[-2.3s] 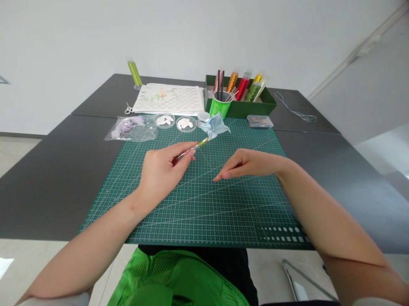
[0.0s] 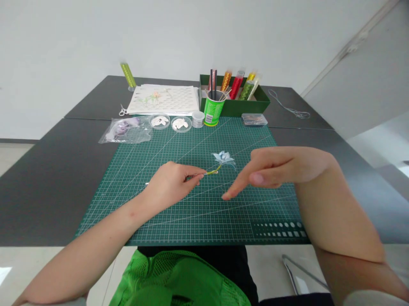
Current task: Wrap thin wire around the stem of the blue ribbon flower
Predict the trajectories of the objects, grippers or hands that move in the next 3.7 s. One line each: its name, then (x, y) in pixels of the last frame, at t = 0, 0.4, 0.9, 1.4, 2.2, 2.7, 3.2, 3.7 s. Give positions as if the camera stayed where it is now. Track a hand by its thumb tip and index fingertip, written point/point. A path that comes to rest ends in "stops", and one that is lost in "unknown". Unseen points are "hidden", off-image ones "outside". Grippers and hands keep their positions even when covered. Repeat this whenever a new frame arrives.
blue ribbon flower with stem: (222, 162) (229, 171) (229, 162) (214, 139) (211, 139) (206, 135) (207, 136) (198, 130)
thin green wire: hidden hidden hidden (229, 157) (206, 155) (204, 154) (204, 153) (198, 152)
left hand: (200, 175)/(207, 176) (203, 176)/(208, 174) (199, 169)/(206, 157) (193, 157)/(199, 151) (193, 158)/(198, 152) (200, 157)/(206, 165) (201, 157)/(206, 163) (194, 151)/(199, 160)
right hand: (247, 182)/(225, 200) (235, 122)/(209, 145) (220, 136)/(209, 159) (222, 130)/(221, 140) (200, 150)/(200, 154) (197, 150)/(199, 156) (198, 150)/(200, 155) (200, 153)/(197, 157)

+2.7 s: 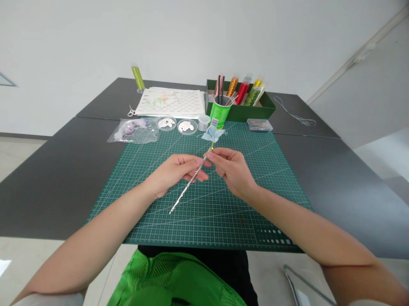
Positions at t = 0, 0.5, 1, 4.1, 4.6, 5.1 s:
blue ribbon flower with stem: (213, 139) (213, 139) (205, 133) (187, 116) (192, 121) (200, 126)
thin green wire: (210, 156) (210, 156) (204, 154) hidden (222, 105) (202, 138)
left hand: (206, 160)/(211, 167) (207, 160)/(211, 165) (201, 153)/(205, 162) (186, 139)/(186, 134) (189, 142)/(190, 137) (194, 147)/(196, 142)

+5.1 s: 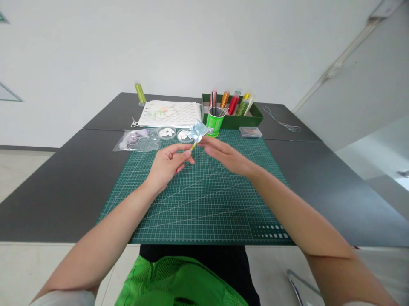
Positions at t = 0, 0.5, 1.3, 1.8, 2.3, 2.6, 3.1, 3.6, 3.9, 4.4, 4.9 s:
blue ribbon flower with stem: (198, 135) (200, 137) (211, 175) (225, 196) (217, 162) (202, 140) (202, 148) (222, 188) (223, 191) (219, 164) (209, 148)
thin green wire: (200, 145) (200, 159) (206, 171) (206, 173) (204, 166) (200, 168) (204, 171) (207, 162) (205, 159) (214, 153) (221, 148)
left hand: (194, 153)/(195, 149) (195, 154)/(195, 151) (205, 181)/(203, 185) (208, 199)/(203, 205) (204, 172)/(202, 179) (193, 154)/(191, 162) (192, 160)/(189, 165) (206, 191)/(203, 197) (207, 193)/(205, 198) (201, 170)/(202, 171) (198, 160)/(201, 160)
right hand: (205, 149)/(193, 140) (207, 164)/(200, 163) (213, 169)/(210, 170) (208, 167)/(207, 169) (203, 167)/(206, 171) (204, 170)/(202, 173) (210, 174)/(206, 176) (213, 160)/(207, 158) (210, 157)/(203, 155) (207, 169)/(207, 171) (222, 146)/(227, 151)

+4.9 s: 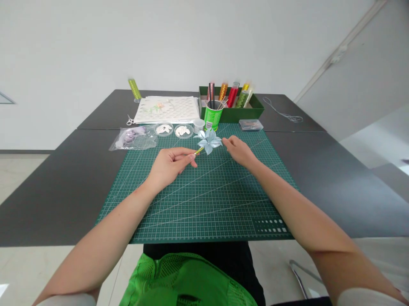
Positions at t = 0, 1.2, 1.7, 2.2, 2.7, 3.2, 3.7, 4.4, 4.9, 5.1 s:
blue ribbon flower with stem: (207, 143) (217, 167) (225, 183) (211, 151) (207, 148) (226, 181) (231, 184) (222, 162) (204, 139) (203, 138)
thin green wire: (220, 142) (205, 157) (203, 161) (202, 165) (211, 183) (210, 161) (206, 159) (215, 148) (220, 142) (214, 137)
left hand: (196, 156)/(199, 156) (203, 175)/(201, 178) (208, 187)/(205, 190) (195, 160)/(193, 164) (191, 156)/(190, 161) (205, 178)/(203, 182) (208, 178)/(207, 180) (202, 165)/(205, 160) (198, 154)/(199, 154) (198, 154)/(200, 156)
right hand: (221, 140)/(227, 146) (212, 156)/(205, 155) (206, 159)/(200, 159) (206, 169)/(208, 170) (222, 189)/(215, 192) (217, 160)/(208, 160) (210, 157)/(204, 156) (210, 169)/(209, 172) (219, 139)/(225, 144) (216, 139)/(210, 141)

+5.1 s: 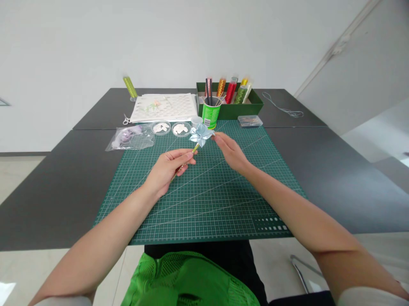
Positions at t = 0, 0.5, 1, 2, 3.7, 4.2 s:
blue ribbon flower with stem: (200, 137) (208, 154) (228, 186) (191, 129) (211, 150) (201, 138)
thin green wire: (212, 135) (202, 167) (201, 160) (204, 173) (202, 169) (217, 135)
left hand: (196, 153)/(197, 155) (201, 167)/(202, 169) (210, 193)/(213, 198) (186, 147)/(185, 149) (196, 162)/(199, 157) (193, 155)/(195, 152)
right hand: (214, 137)/(208, 140) (208, 164)/(204, 173) (205, 156)/(198, 158) (211, 176)/(208, 179) (207, 170)/(205, 171) (215, 138)/(220, 135)

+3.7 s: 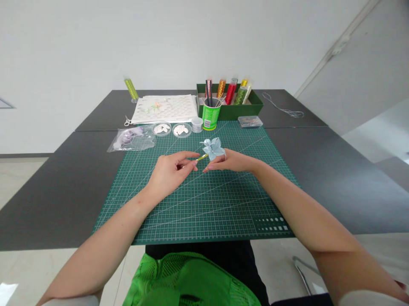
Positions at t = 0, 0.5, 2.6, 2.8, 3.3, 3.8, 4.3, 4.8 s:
blue ribbon flower with stem: (212, 150) (202, 139) (193, 132) (194, 133) (218, 170) (226, 177) (207, 144) (204, 141)
thin green wire: (203, 170) (217, 136) (198, 166) (197, 173) (200, 163) (201, 160) (200, 164) (218, 137)
left hand: (196, 162)/(199, 158) (194, 155)/(196, 153) (181, 147)/(182, 150) (182, 148)/(183, 151) (198, 174)/(201, 179) (203, 180)/(206, 185) (192, 156)/(195, 152) (195, 156)/(196, 153)
right hand: (208, 171)/(206, 172) (216, 138)/(220, 136) (203, 171)/(202, 173) (204, 179)/(202, 182) (210, 161)/(201, 165) (223, 135)/(201, 157) (219, 138)/(205, 169) (218, 141)/(219, 139)

